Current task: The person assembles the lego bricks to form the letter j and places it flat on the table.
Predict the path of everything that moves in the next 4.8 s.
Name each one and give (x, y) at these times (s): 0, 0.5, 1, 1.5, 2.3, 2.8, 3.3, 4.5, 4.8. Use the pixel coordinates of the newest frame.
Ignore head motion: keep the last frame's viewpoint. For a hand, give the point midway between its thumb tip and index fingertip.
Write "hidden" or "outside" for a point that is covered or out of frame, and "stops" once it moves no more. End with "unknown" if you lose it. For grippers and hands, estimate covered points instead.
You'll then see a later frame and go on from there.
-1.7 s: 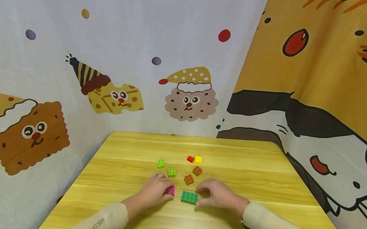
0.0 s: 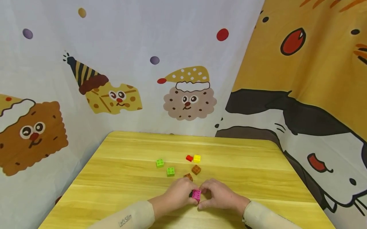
brown square brick: (188, 177) (188, 177) (188, 177) (186, 179) (180, 189) stops
left hand: (200, 201) (199, 199) (195, 190) (189, 181) (184, 189) (184, 193) (184, 191) stops
right hand: (200, 202) (197, 194) (196, 193) (197, 191) (197, 190) (195, 189) (196, 184) (195, 171) (195, 171)

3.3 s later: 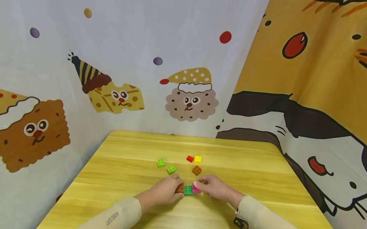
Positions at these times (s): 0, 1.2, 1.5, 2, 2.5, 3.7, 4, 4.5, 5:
brown square brick: (197, 170) (197, 170) (197, 170) (197, 170) (201, 171) (196, 184) (195, 183) (195, 183) (195, 180)
right hand: (196, 185) (196, 171) (196, 171) (195, 172) (199, 171) (193, 188) (193, 186) (192, 185) (191, 183)

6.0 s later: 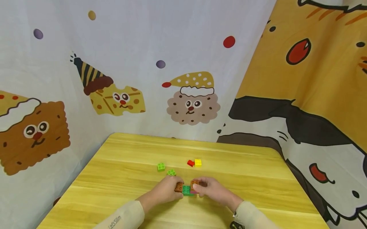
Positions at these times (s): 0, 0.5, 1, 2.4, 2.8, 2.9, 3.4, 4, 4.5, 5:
yellow square brick: (198, 163) (198, 163) (198, 163) (195, 182) stops
right hand: (195, 184) (203, 168) (197, 164) (194, 184) (195, 176) (195, 177) (195, 180) stops

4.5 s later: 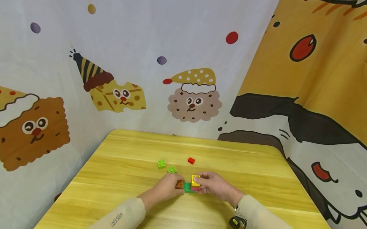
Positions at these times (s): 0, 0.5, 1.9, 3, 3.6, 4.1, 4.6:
lime green square brick: (172, 170) (172, 170) (172, 170) (172, 171) (173, 171) (193, 174) (196, 178)
left hand: (185, 189) (185, 190) (185, 189) (171, 172) (175, 173) (196, 176) (199, 181)

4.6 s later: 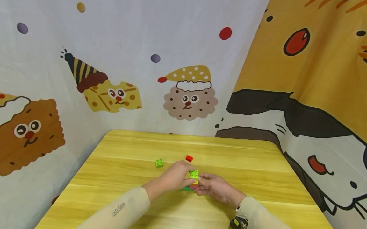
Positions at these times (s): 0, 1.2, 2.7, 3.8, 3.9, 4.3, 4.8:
lime green square brick: (159, 163) (159, 163) (186, 167) (194, 173) stops

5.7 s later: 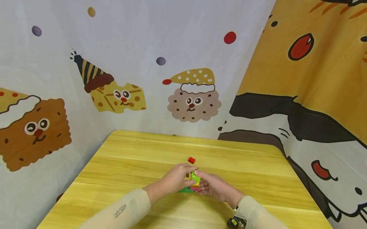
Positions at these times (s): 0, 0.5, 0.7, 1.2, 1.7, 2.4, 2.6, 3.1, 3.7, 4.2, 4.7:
brown square brick: (196, 187) (195, 187) (195, 187) (195, 187) (194, 187) (194, 179) (194, 179) (194, 184) stops
yellow square brick: (196, 185) (196, 185) (196, 184) (196, 184) (195, 184) (194, 174) (194, 174) (194, 180) stops
lime green square brick: (197, 182) (197, 182) (197, 181) (196, 181) (195, 179) (195, 170) (194, 170) (193, 176) stops
lime green square brick: (196, 176) (196, 176) (195, 176) (196, 175) (196, 173) (196, 164) (194, 165) (193, 172) stops
left hand: (198, 177) (198, 177) (198, 177) (199, 176) (188, 180) (183, 189) (183, 190) (184, 194) stops
right hand: (195, 177) (196, 176) (196, 177) (200, 171) (197, 174) (197, 163) (195, 165) (195, 173) (195, 173) (199, 163) (192, 160)

